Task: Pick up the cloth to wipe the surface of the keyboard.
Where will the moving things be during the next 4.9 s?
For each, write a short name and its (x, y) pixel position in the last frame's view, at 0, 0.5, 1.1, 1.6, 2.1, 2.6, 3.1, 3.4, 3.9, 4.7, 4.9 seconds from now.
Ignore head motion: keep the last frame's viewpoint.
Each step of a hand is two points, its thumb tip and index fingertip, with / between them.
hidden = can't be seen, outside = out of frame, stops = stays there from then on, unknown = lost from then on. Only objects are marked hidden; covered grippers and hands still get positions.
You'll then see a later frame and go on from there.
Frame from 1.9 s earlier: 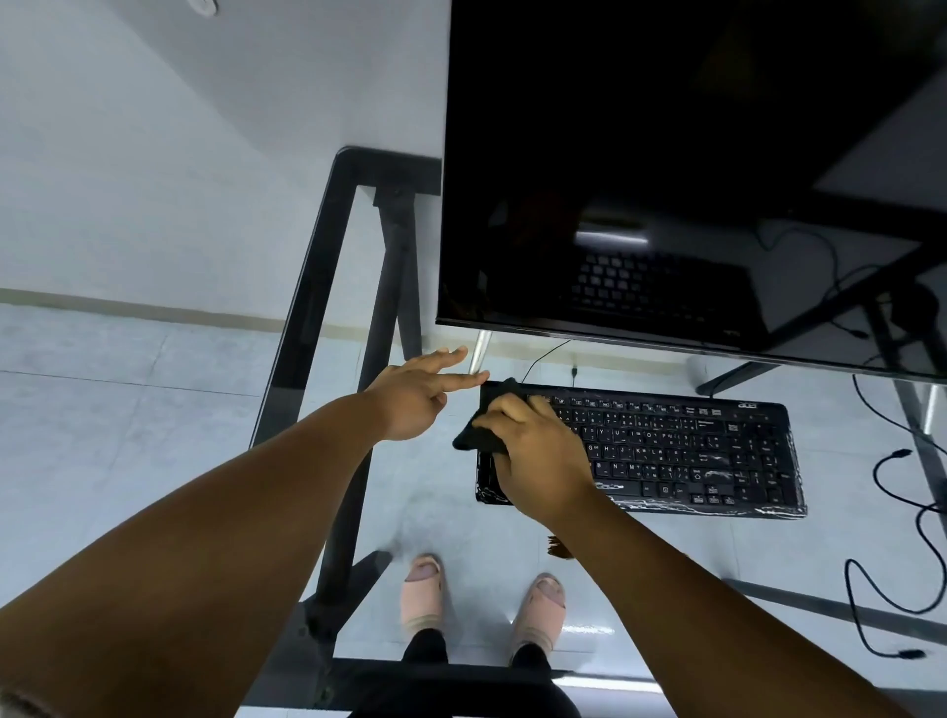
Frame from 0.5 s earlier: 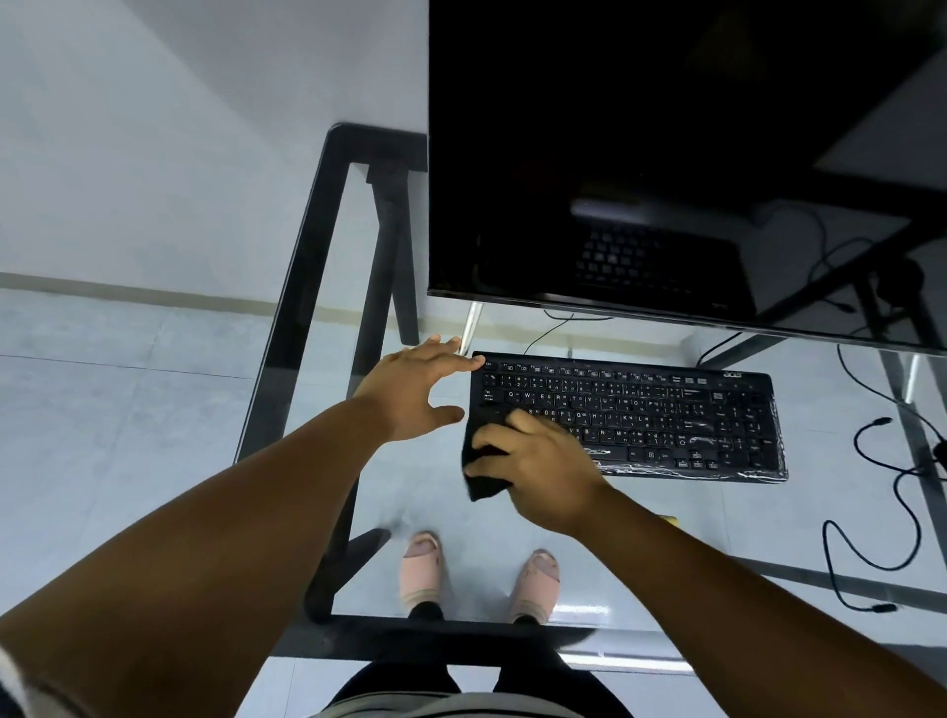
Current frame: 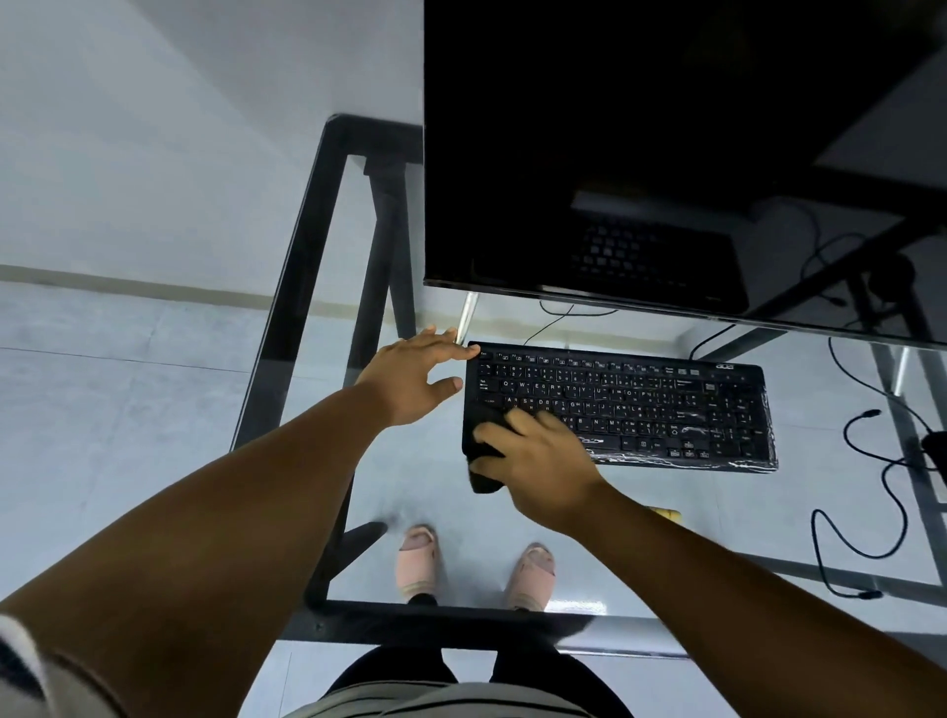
dark cleaning cloth: (485, 450) (500, 449) (584, 459) (573, 463) (522, 454) (590, 463) (581, 466) (598, 465) (657, 468) (556, 477) (602, 476)
left hand: (457, 378)/(474, 343) (447, 370)/(475, 341) (483, 456)/(473, 358) (478, 458)/(473, 357) (466, 459)/(474, 358) (490, 462)/(474, 356) (476, 459)/(474, 356) (476, 459)/(474, 357) (474, 459)/(472, 358) (475, 453)/(474, 369) (476, 452)/(475, 369)
right hand: (513, 467)/(483, 471) (522, 470)/(498, 474) (597, 486)/(574, 474) (591, 488)/(566, 478) (547, 471)/(516, 469) (615, 487)/(582, 477) (608, 483)/(573, 473) (624, 476)/(588, 471) (676, 482)/(644, 473) (533, 460)/(540, 447) (584, 463)/(593, 452)

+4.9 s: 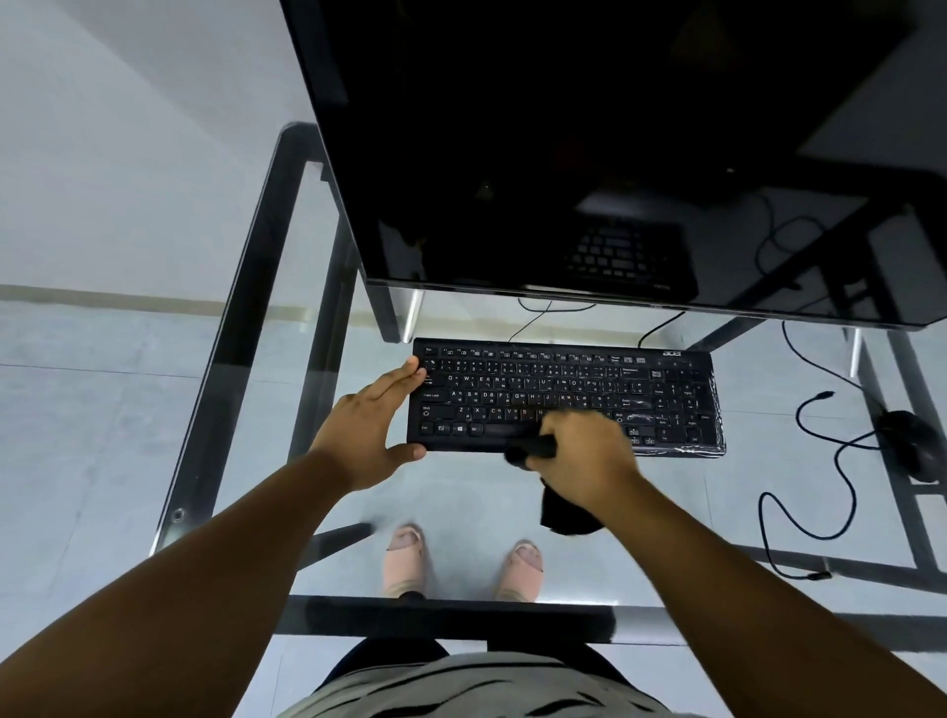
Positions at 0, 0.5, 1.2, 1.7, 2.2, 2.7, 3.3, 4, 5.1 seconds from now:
dark cleaning cloth: (545, 465) (533, 469) (541, 449) (562, 406) (538, 398) (572, 422) (553, 408) (497, 445) (640, 455)
left hand: (423, 446)/(419, 365) (425, 446)/(421, 366) (425, 445)/(420, 366) (434, 439)/(420, 367) (433, 440)/(421, 364) (434, 440)/(420, 365) (433, 439)/(419, 365) (433, 439)/(419, 365) (524, 454)/(510, 331)
right hand: (527, 453)/(537, 442) (519, 447)/(529, 441) (544, 472)/(529, 434) (572, 417)/(582, 381) (547, 407)/(531, 381) (565, 398)/(579, 385) (554, 406)/(558, 374) (523, 468)/(496, 446) (669, 477)/(631, 463)

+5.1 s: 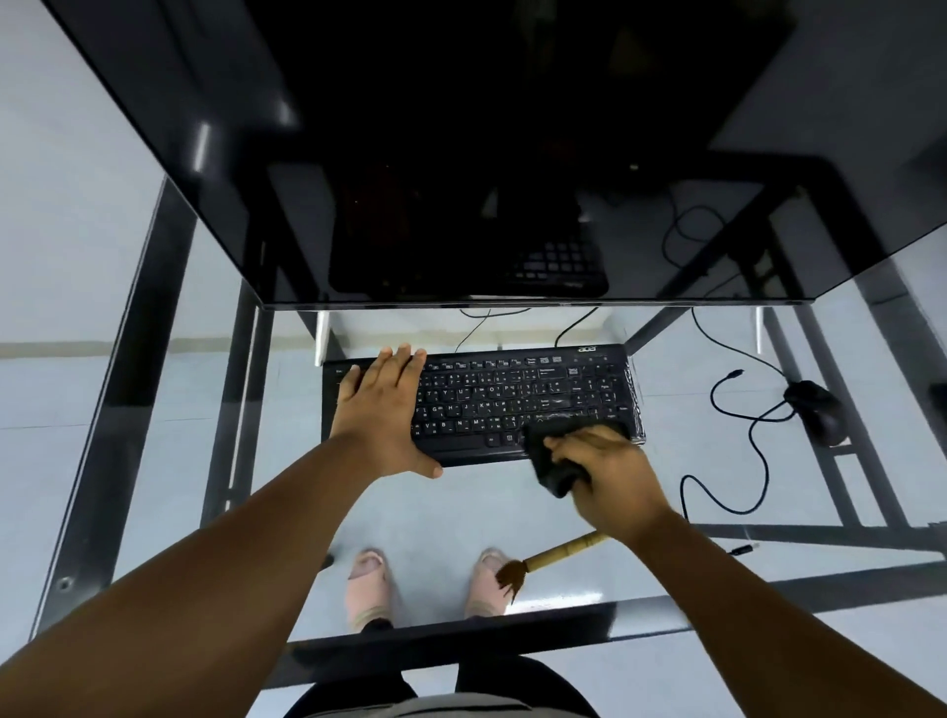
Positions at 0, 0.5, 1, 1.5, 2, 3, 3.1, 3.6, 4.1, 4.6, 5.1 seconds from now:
dark cleaning cloth: (556, 454) (548, 466) (625, 452) (650, 455) (556, 437) (548, 421) (572, 404) (545, 383) (478, 362) (445, 362) (393, 377)
left hand: (443, 467)/(418, 344) (443, 469)/(422, 344) (444, 473)/(424, 346) (445, 476)/(427, 350) (449, 473)/(425, 347) (448, 471)/(424, 346) (446, 469)/(422, 344) (428, 471)/(387, 346) (397, 468)/(340, 351) (356, 482)/(321, 348) (358, 476)/(316, 346)
right hand: (585, 473)/(550, 464) (568, 483)/(538, 476) (654, 474)/(624, 471) (678, 460)/(650, 463) (578, 447)/(556, 423) (571, 431)/(549, 405) (598, 413)/(582, 390) (571, 388)/(555, 366) (496, 372)/(478, 345) (469, 367)/(444, 347) (420, 380)/(380, 362)

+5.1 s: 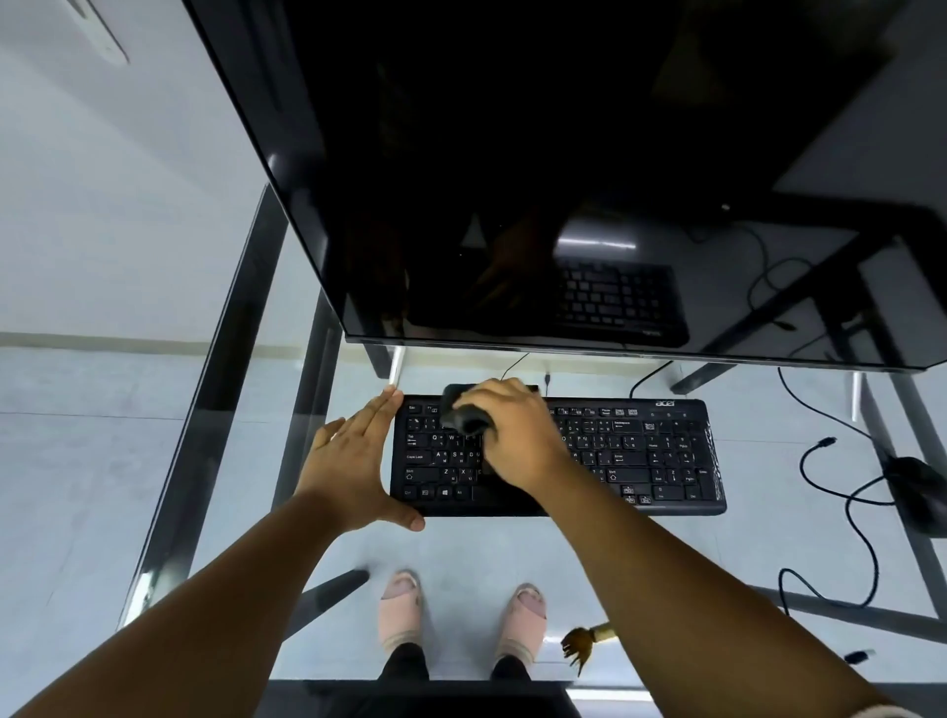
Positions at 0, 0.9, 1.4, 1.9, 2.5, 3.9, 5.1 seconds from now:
dark cleaning cloth: (468, 419) (695, 466) (690, 421) (714, 512) (731, 515) (732, 422) (668, 418)
left hand: (429, 520)/(395, 383) (531, 498)/(471, 378) (603, 513)/(576, 383) (608, 518)/(579, 385) (607, 522)/(580, 386) (579, 522)/(576, 383) (579, 520)/(564, 379)
right hand: (494, 425)/(456, 404) (732, 494)/(707, 443) (707, 434)/(694, 402) (732, 540)/(713, 494) (748, 533)/(721, 497) (738, 398)/(745, 408) (668, 439)/(661, 409)

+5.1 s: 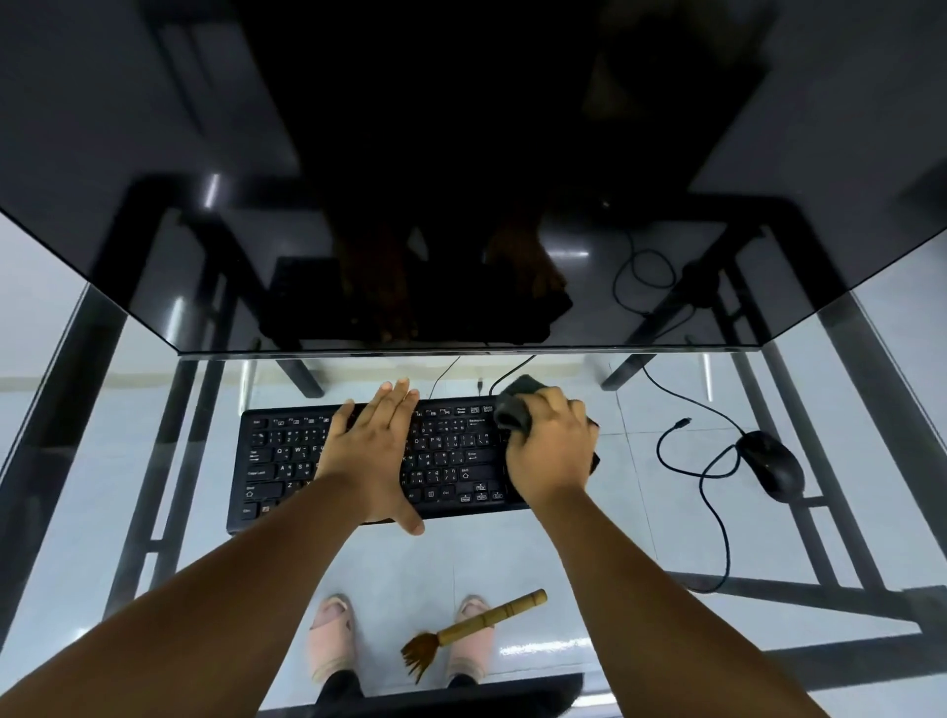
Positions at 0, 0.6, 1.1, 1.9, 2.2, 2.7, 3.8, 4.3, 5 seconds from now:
dark cleaning cloth: (521, 412) (463, 410) (409, 418) (324, 469) (323, 483) (339, 483) (361, 493) (430, 498) (365, 426)
left hand: (428, 522)/(411, 381) (341, 531)/(299, 396) (266, 546)/(249, 402) (234, 543)/(233, 410) (236, 540)/(231, 411) (236, 542)/(233, 413) (233, 545)/(233, 413) (253, 550)/(235, 413) (258, 550)/(232, 413)
right hand: (521, 433)/(516, 403) (468, 441)/(445, 395) (418, 449)/(391, 406) (338, 517)/(290, 480) (332, 534)/(288, 495) (356, 527)/(308, 494) (372, 546)/(321, 514) (430, 546)/(396, 516) (360, 461)/(351, 406)

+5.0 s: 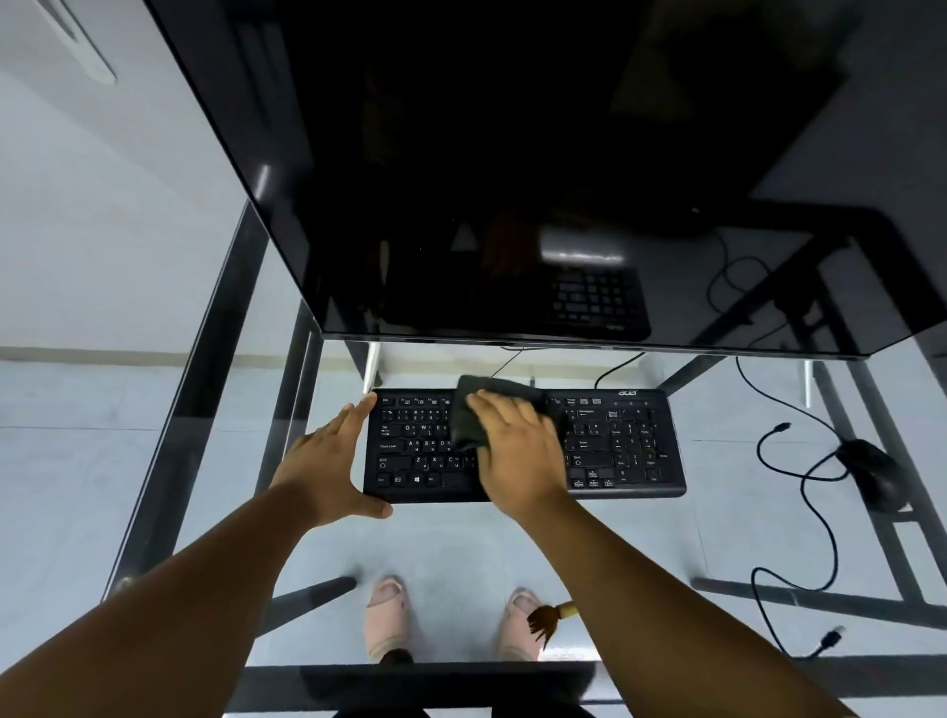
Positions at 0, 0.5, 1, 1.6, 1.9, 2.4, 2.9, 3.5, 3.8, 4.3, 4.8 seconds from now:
dark cleaning cloth: (488, 410) (473, 392) (434, 396) (570, 400) (633, 410) (656, 436) (613, 453) (589, 454) (594, 457) (596, 469) (625, 482)
left hand: (394, 517)/(368, 390) (394, 510)/(363, 391) (395, 511)/(362, 389) (413, 507)/(370, 381) (461, 495)/(424, 369) (466, 504)/(430, 378) (467, 507)/(430, 381) (462, 507)/(430, 382) (460, 505)/(427, 381) (504, 464)/(495, 473) (588, 480)/(570, 489)
right hand: (484, 442)/(475, 391) (458, 407)/(453, 371) (422, 429)/(402, 381) (552, 429)/(550, 380) (619, 441)/(618, 393) (644, 475)/(631, 424) (585, 489)/(573, 439) (569, 482)/(557, 434) (573, 497)/(563, 437) (598, 443)/(605, 426) (631, 473)/(621, 449)

